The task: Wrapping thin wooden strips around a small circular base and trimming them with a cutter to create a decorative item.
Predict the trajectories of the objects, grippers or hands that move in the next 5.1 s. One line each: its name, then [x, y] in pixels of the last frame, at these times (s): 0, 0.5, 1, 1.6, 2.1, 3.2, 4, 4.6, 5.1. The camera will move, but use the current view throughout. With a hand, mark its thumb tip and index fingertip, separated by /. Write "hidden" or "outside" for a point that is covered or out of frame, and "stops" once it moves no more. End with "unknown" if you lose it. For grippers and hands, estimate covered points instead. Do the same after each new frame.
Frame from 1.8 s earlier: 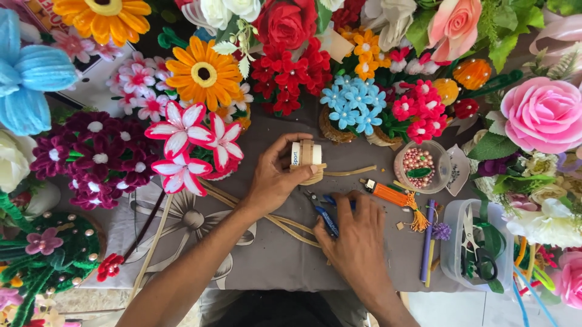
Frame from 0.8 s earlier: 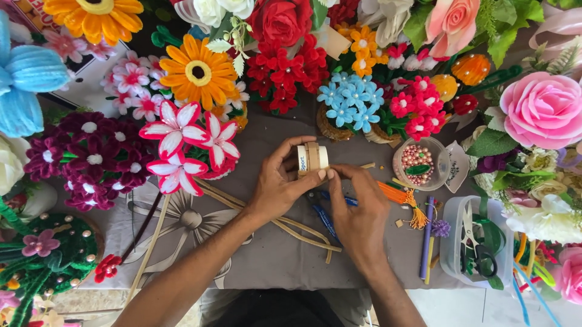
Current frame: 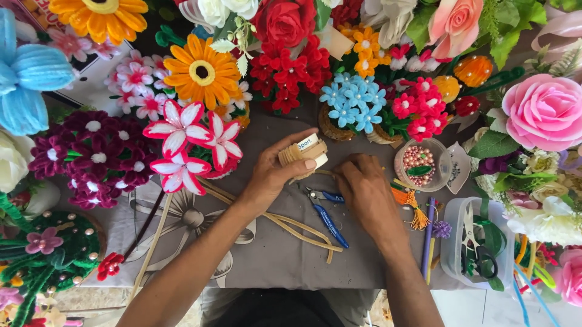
small white round base wrapped with strips: [304, 153] [299, 155] [303, 158] [302, 161] [302, 161] [307, 170] stops
short thin wooden strip: [328, 173] [327, 163] [326, 206] [323, 207] [323, 208] [310, 209] stops
left hand: [316, 164]/[313, 131] [313, 166]/[311, 133] [316, 167]/[314, 136] [316, 168]/[316, 141] [315, 168]/[317, 141] [321, 187]/[324, 153] [320, 189]/[325, 155] [324, 196]/[327, 158] [326, 198]/[327, 160]
right hand: [340, 176]/[337, 169] [336, 177]/[337, 174] [319, 180]/[316, 180] [315, 184]/[314, 184] [316, 184]/[314, 183] [322, 174]/[316, 169] [321, 176]/[316, 170] [319, 176]/[314, 169] [317, 177]/[314, 176]

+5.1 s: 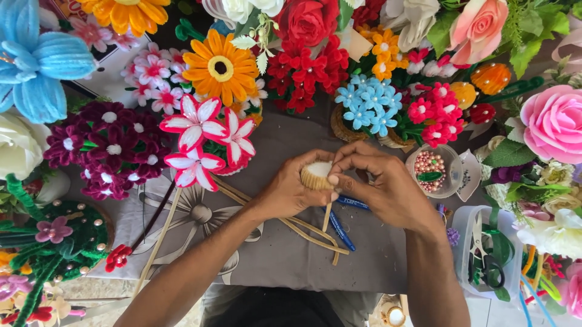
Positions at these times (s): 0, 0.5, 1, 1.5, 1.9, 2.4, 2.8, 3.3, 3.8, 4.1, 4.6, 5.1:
small white round base wrapped with strips: [317, 174] [306, 153] [320, 164] [321, 172] [318, 163] [310, 154] [319, 161] [321, 163] [324, 167] [323, 163] [321, 162] [317, 159]
blue-handled cutter: [335, 213] [335, 213] [335, 213] [335, 213] [335, 213] [345, 212] [354, 196] [355, 199] [357, 199] [357, 198] [354, 197] [333, 209]
short thin wooden strip: [327, 212] [328, 197] [344, 205] [343, 181] [352, 172] [347, 154] [353, 164] [354, 168] [359, 172] [360, 172] [352, 171] [352, 171]
left hand: [337, 200]/[339, 162] [321, 160]/[317, 131] [324, 155]/[332, 136] [329, 178]/[330, 148] [325, 167]/[324, 147] [317, 154]/[313, 136] [326, 165]/[321, 145] [329, 169]/[324, 146] [332, 174]/[328, 151] [330, 169]/[325, 146] [327, 168]/[324, 145] [325, 165]/[318, 141]
right hand: [330, 179]/[328, 178] [317, 180]/[317, 178] [327, 180]/[325, 179] [350, 182]/[349, 171] [334, 226]/[353, 196] [346, 232]/[357, 196] [358, 210]/[347, 203] [364, 204]/[354, 224] [363, 205]/[354, 231] [362, 202]/[355, 222] [361, 201]/[348, 218] [328, 221]/[345, 191]

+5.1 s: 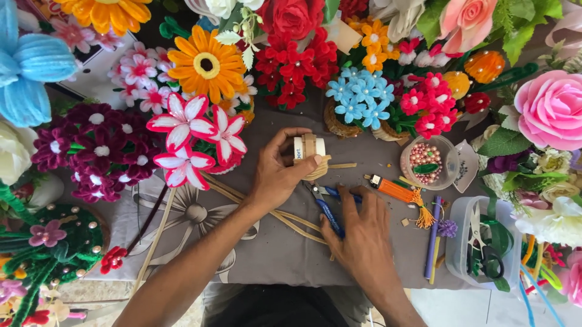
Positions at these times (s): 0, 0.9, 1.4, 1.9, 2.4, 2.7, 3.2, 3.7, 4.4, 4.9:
small white round base wrapped with strips: [310, 154] [316, 157] [321, 159] [312, 151] [310, 152] [310, 153] [309, 156] [311, 162] [312, 168] [304, 151]
short thin wooden strip: [343, 165] hidden hidden [341, 157] [335, 167] [331, 174] [324, 186] [325, 190] [325, 202] [319, 176]
left hand: [318, 160]/[311, 136] [330, 168]/[320, 135] [334, 175]/[326, 132] [326, 163]/[318, 131] [332, 170]/[324, 129] [330, 171]/[325, 133] [328, 171]/[326, 140] [327, 178]/[329, 146] [331, 193]/[333, 156] [321, 161]/[317, 132]
right hand: [324, 217]/[340, 186] [335, 172]/[337, 163] [337, 169]/[334, 177] [345, 164]/[347, 159] [329, 175]/[329, 170] [327, 178]/[327, 174] [337, 171]/[337, 159] [332, 169]/[326, 166] [326, 177]/[325, 177] [319, 182]/[326, 176]

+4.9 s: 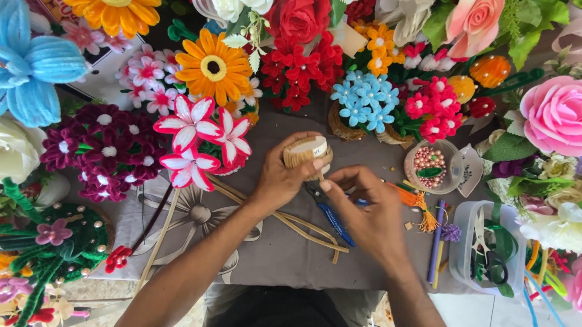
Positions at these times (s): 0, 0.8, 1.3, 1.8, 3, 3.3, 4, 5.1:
small white round base wrapped with strips: [307, 153] [306, 154] [322, 159] [317, 164] [315, 155] stops
blue-handled cutter: [327, 209] [327, 209] [327, 209] [327, 209] [348, 190] [347, 188] [350, 190] [343, 201]
short thin wooden strip: [322, 178] hidden hidden [335, 173] [334, 159] [335, 161] [335, 162] hidden
left hand: [324, 164]/[320, 135] [317, 153]/[319, 134] [332, 164]/[333, 136] [326, 177]/[325, 143] [323, 162]/[317, 139] stops
right hand: [323, 184]/[329, 179] [319, 177]/[321, 177] [333, 176]/[335, 173] [343, 189]/[346, 168] [358, 204]/[344, 190] [357, 200]/[342, 197] [359, 201]/[344, 205] [338, 212]/[359, 187]

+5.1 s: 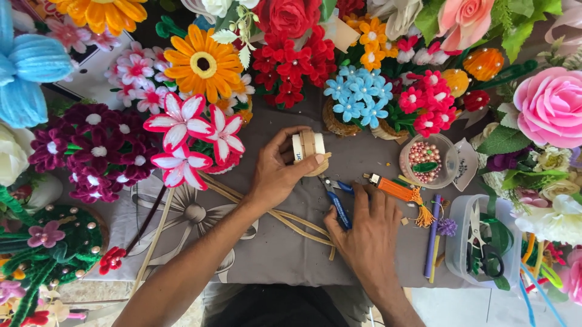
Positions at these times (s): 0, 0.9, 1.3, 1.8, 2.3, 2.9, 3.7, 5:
small white round base wrapped with strips: [309, 150] [316, 156] [321, 157] [311, 146] [305, 142] [304, 142] [288, 143] [306, 152]
blue-handled cutter: [337, 197] [324, 201] stops
long thin wooden strip: [285, 220] [285, 220] [285, 220] [285, 220] [272, 213] [295, 219] [370, 227] [327, 236]
left hand: [318, 159]/[310, 134] [330, 169]/[317, 135] [335, 175]/[325, 134] [321, 161]/[312, 127] [316, 159]/[307, 124] [314, 156]/[301, 121] [266, 118]/[315, 132] [325, 164]/[318, 134]
right hand: [333, 208]/[355, 183] [336, 170]/[334, 167] [341, 163]/[336, 167] [286, 243]/[301, 235] [305, 233]/[305, 229] [359, 240]/[364, 222] [351, 228]/[354, 226] [313, 182]/[310, 188]

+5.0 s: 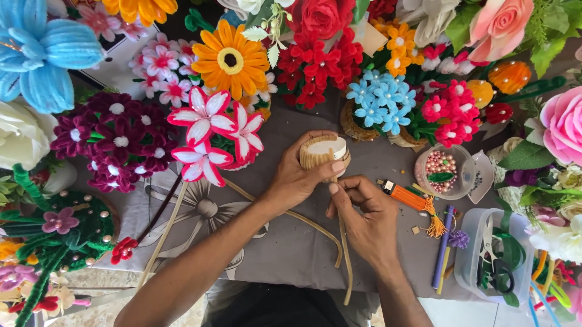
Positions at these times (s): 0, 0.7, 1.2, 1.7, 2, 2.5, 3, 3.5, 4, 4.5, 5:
small white round base wrapped with strips: [325, 154] [325, 156] [326, 157] [327, 159] [326, 163] [329, 169] [325, 160] [322, 157] [335, 162] [333, 189] [328, 174]
long thin wooden strip: [345, 241] [345, 241] [346, 240] [339, 238] [338, 236] [335, 243] [335, 236] [338, 238] [377, 252] [420, 250] [411, 201]
left hand: [344, 168]/[337, 136] [343, 169]/[337, 136] [344, 169]/[337, 138] [340, 171]/[340, 148] [340, 177]/[344, 153] [343, 186]/[347, 161] [336, 165]/[340, 147] [330, 152]/[336, 138] [325, 147]/[342, 141] [343, 202]/[353, 172] [338, 182]/[345, 161]
right hand: [331, 185]/[327, 191] [331, 189]/[329, 199] [332, 189]/[330, 198] [355, 190]/[358, 182] [344, 175]/[343, 164] [341, 179]/[340, 172] [352, 169]/[360, 165] [328, 182]/[327, 187] [346, 180]/[344, 183] [353, 208]/[352, 219] [352, 236]/[372, 214]

